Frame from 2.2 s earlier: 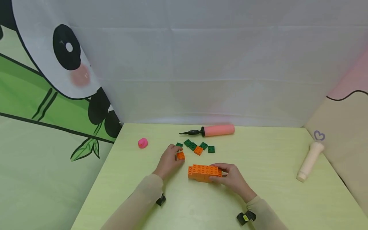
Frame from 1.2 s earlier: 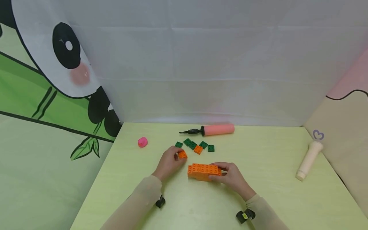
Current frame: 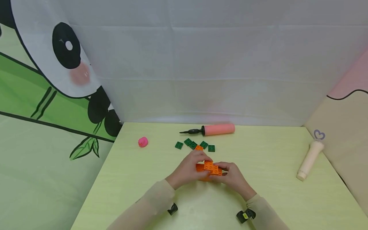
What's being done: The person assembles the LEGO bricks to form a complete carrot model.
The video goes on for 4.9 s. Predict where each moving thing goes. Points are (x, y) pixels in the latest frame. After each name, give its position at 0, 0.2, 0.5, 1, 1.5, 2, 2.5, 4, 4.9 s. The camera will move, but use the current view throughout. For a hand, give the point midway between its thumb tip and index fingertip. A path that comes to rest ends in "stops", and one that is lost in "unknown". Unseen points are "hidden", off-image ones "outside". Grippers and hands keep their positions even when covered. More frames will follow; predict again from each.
orange LEGO carrot assembly: (207, 173) (207, 173) (207, 173) (206, 172) (207, 173) (205, 174) (205, 173) (209, 164) (213, 158)
small orange LEGO brick: (209, 165) (210, 166) (210, 167) (210, 167) (209, 167) (212, 168) (211, 168) (214, 158) (217, 152)
small orange LEGO brick: (199, 148) (199, 148) (199, 148) (199, 148) (199, 148) (199, 148) (198, 150) (202, 151) (209, 150)
left hand: (205, 166) (207, 167) (207, 168) (207, 167) (207, 168) (204, 161) (192, 149) (200, 153) (206, 152)
right hand: (205, 170) (205, 170) (204, 170) (204, 170) (203, 170) (203, 170) (205, 170) (208, 161) (211, 156)

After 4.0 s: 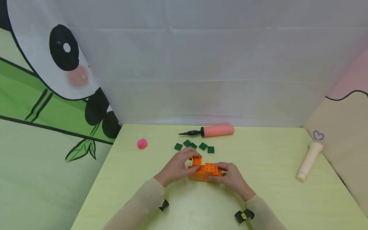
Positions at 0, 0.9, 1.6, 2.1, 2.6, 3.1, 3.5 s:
orange LEGO carrot assembly: (205, 174) (209, 167) (205, 169) stops

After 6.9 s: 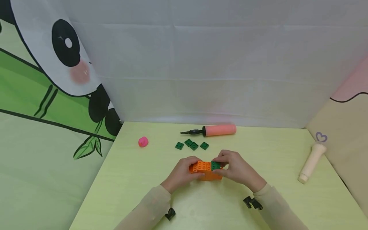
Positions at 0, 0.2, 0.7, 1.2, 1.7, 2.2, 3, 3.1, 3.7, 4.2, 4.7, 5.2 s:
orange LEGO carrot assembly: (206, 172) (207, 172) (206, 172) (206, 172) (208, 170) (207, 171) (206, 171) (207, 172) (205, 171) (207, 170) (209, 166) (210, 164)
green square LEGO brick: (204, 146) (204, 146) (204, 146) (204, 146) (205, 144) (209, 146) (201, 152) (199, 155) (196, 162) (199, 161) (203, 157) (204, 154)
left hand: (200, 169) (200, 169) (200, 169) (199, 170) (201, 168) (201, 168) (199, 169) (200, 168) (199, 167) (200, 166) (203, 163) (204, 161)
right hand: (207, 168) (207, 168) (206, 168) (205, 148) (201, 144) (203, 147) (196, 153) (194, 157) (191, 164) (193, 163) (196, 160) (198, 158)

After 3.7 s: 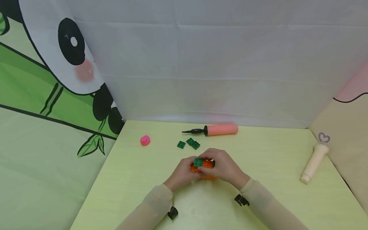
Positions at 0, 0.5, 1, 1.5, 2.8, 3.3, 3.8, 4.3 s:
orange LEGO carrot assembly: (207, 171) (208, 170) (211, 166) (212, 164) (213, 164) (212, 167) (210, 170) (210, 170)
green square LEGO brick: (198, 162) (201, 161) (205, 158) (206, 155) (205, 156) (204, 158) (201, 162) (201, 162)
green square LEGO brick: (195, 145) (195, 145) (195, 145) (195, 145) (195, 145) (197, 142) (204, 146) (209, 147)
left hand: (201, 167) (202, 166) (205, 163) (206, 161) (205, 163) (204, 165) (202, 168) (202, 168)
right hand: (193, 164) (195, 163) (198, 160) (199, 158) (203, 140) (196, 144) (197, 145) (201, 148)

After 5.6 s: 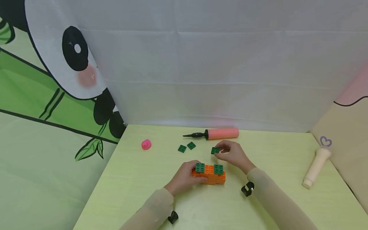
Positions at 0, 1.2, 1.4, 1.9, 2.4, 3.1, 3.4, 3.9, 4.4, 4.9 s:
green square LEGO brick: (216, 151) (213, 161) (213, 162) (212, 163) (211, 165) (210, 165) (210, 166) (210, 166) (210, 166) (212, 163)
left hand: (202, 173) (205, 169) (205, 169) (205, 169) (203, 171) (203, 171) (203, 172) (203, 171) (203, 172) (192, 164)
right hand: (209, 151) (206, 162) (206, 162) (205, 164) (204, 166) (204, 167) (204, 168) (203, 167) (207, 168) (208, 165)

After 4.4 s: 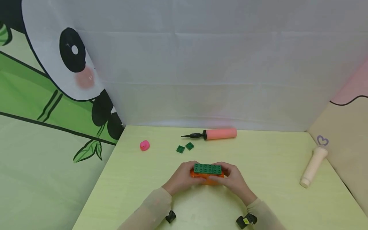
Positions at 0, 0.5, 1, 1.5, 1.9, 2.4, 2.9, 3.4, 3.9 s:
orange LEGO carrot assembly: (208, 175) (209, 172) (211, 169) (212, 166) (212, 166) (212, 166) (211, 173) (209, 178) (210, 178)
green square LEGO brick: (217, 169) (218, 166) (220, 163) (221, 160) (221, 160) (221, 160) hidden hidden hidden
green square LEGO brick: (198, 168) (200, 166) (202, 162) (204, 160) (204, 160) (204, 159) hidden hidden hidden
green square LEGO brick: (208, 169) (209, 165) (211, 162) (213, 160) (213, 160) (213, 160) hidden hidden hidden
green square LEGO brick: (181, 149) (181, 149) (183, 146) (183, 146) (182, 147) (192, 144) (222, 159) (223, 165) (223, 166)
left hand: (200, 174) (190, 166) (179, 145) (178, 146) (178, 147) (189, 145) (216, 160) (218, 166) (218, 166)
right hand: (205, 171) (206, 168) (208, 165) (209, 163) (209, 163) (213, 162) (209, 167) (208, 172) (207, 171)

